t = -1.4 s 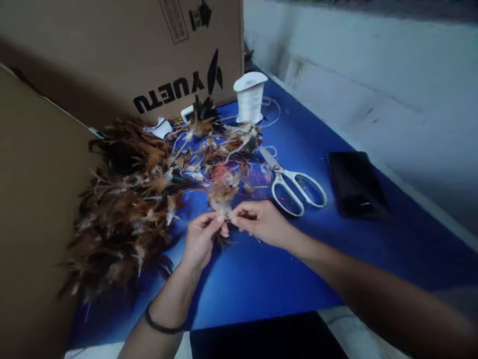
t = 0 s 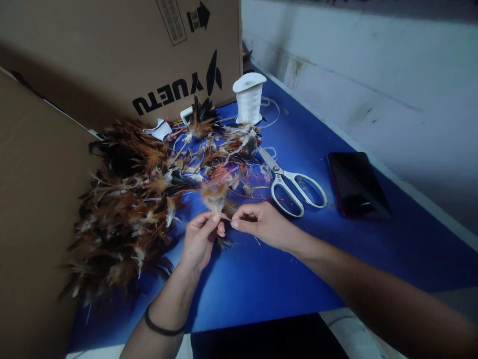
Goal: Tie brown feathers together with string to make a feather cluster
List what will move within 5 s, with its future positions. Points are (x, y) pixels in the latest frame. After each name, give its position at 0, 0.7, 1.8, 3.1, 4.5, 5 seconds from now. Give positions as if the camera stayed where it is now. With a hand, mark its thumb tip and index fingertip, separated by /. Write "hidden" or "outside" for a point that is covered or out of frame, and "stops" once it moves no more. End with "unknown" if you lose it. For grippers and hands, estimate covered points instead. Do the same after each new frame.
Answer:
small brown feather cluster: (217, 199) (222, 203) (226, 202) (218, 198) (225, 208) (225, 208)
left hand: (220, 216)/(223, 216) (227, 221)/(228, 226) (229, 221)/(231, 228) (222, 217)/(223, 219) (232, 227)/(232, 231) (232, 227)/(231, 233)
right hand: (232, 224)/(235, 228) (230, 218)/(230, 217) (232, 220)/(231, 222) (243, 220)/(246, 220) (240, 219)/(238, 210) (237, 219)/(237, 214)

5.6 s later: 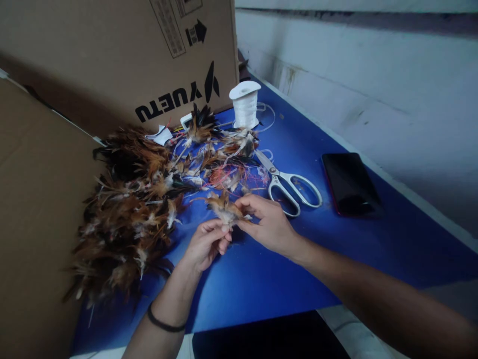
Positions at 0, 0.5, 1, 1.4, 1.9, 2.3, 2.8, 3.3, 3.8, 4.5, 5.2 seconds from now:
small brown feather cluster: (226, 209) (223, 206) (231, 211) (235, 212) (236, 211) (235, 212) (235, 214) (235, 214) (228, 211) (231, 214) (233, 209)
left hand: (229, 226)/(228, 233) (227, 223)/(225, 228) (232, 229)/(232, 235) (235, 233)/(235, 242) (234, 230)/(236, 234) (231, 228)/(234, 241) (230, 226)/(231, 239) (233, 227)/(234, 239) (226, 226)/(229, 234) (233, 234)/(232, 243) (229, 227)/(231, 240)
right hand: (235, 219)/(234, 213) (232, 227)/(229, 210) (229, 236)/(230, 226) (230, 224)/(231, 223) (233, 219)/(230, 218) (231, 222)/(225, 216) (231, 225)/(229, 224) (231, 222)/(227, 218) (232, 224)/(229, 217) (228, 234)/(233, 234) (230, 224)/(233, 223)

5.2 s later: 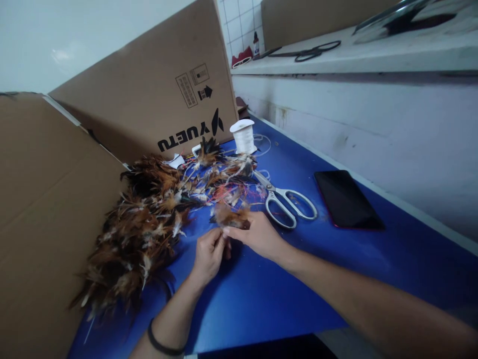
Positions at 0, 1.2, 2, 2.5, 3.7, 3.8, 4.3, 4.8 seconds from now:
small brown feather cluster: (231, 217) (227, 217) (224, 218) (215, 219) (213, 213) (212, 213) (214, 212) (210, 210)
left hand: (227, 234)/(229, 248) (223, 233)/(228, 243) (227, 230)/(228, 243) (217, 226)/(221, 231) (216, 225)/(219, 229) stops
right hand: (227, 230)/(231, 230) (230, 226)/(239, 235) (231, 227)/(230, 239) (238, 218)/(233, 216) (233, 233)/(231, 229) (234, 235)/(232, 229) (230, 231)/(229, 226) (235, 211)/(238, 213)

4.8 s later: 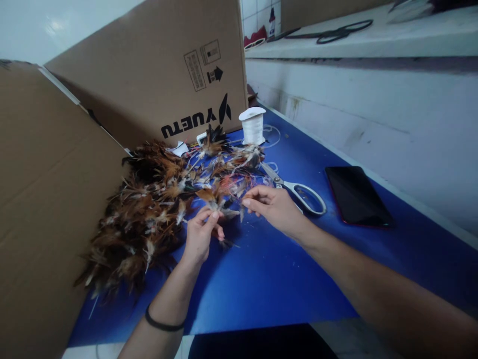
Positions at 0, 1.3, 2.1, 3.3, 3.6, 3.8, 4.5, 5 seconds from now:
small brown feather cluster: (217, 199) (229, 207) (229, 208) (232, 211) (234, 212) (228, 218) (207, 211) (202, 206)
left hand: (220, 213)/(223, 217) (232, 224)/(234, 229) (233, 224)/(236, 233) (236, 226)/(240, 234) (232, 225)/(237, 229) (232, 225)/(236, 233) (212, 213)/(217, 222) (206, 209)/(212, 221)
right hand: (243, 201)/(246, 204) (240, 208)/(240, 208) (239, 215)/(241, 219) (241, 218)/(242, 226) (247, 213)/(237, 207) (246, 204)/(241, 203) (248, 204)/(243, 208) (237, 212)/(236, 219)

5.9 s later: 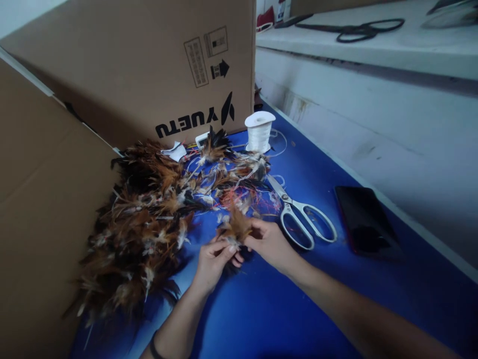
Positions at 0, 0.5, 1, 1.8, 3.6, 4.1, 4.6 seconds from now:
small brown feather cluster: (236, 229) (239, 229) (226, 224) (243, 246) (197, 219) stops
left hand: (236, 247)/(241, 255) (236, 246)/(241, 260) (226, 240)/(231, 243) (235, 253)/(239, 268) (214, 236)/(216, 247) unknown
right hand: (242, 239)/(240, 235) (242, 241)/(233, 233) (249, 240)/(244, 237) (244, 233)/(247, 245) (245, 308)/(229, 307) unknown

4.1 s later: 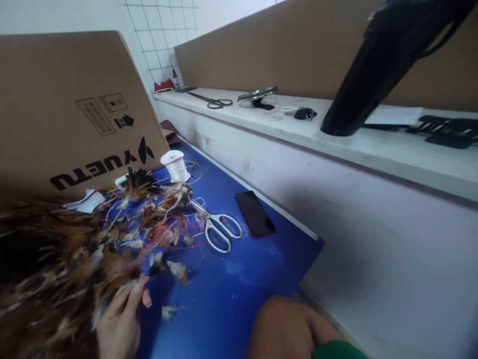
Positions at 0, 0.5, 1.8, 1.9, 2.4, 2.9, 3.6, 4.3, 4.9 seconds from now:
small brown feather cluster: (118, 275) (120, 273) (135, 268) (135, 269) (144, 267) (156, 268) (156, 268) (158, 269) (171, 269)
white string: (202, 201) (202, 201) (201, 215) (202, 215) (183, 246) (174, 271) (169, 281) (169, 281) (163, 292)
white-handled scissors: (214, 223) (214, 223) (214, 223) (214, 223) (193, 256) (191, 251) stops

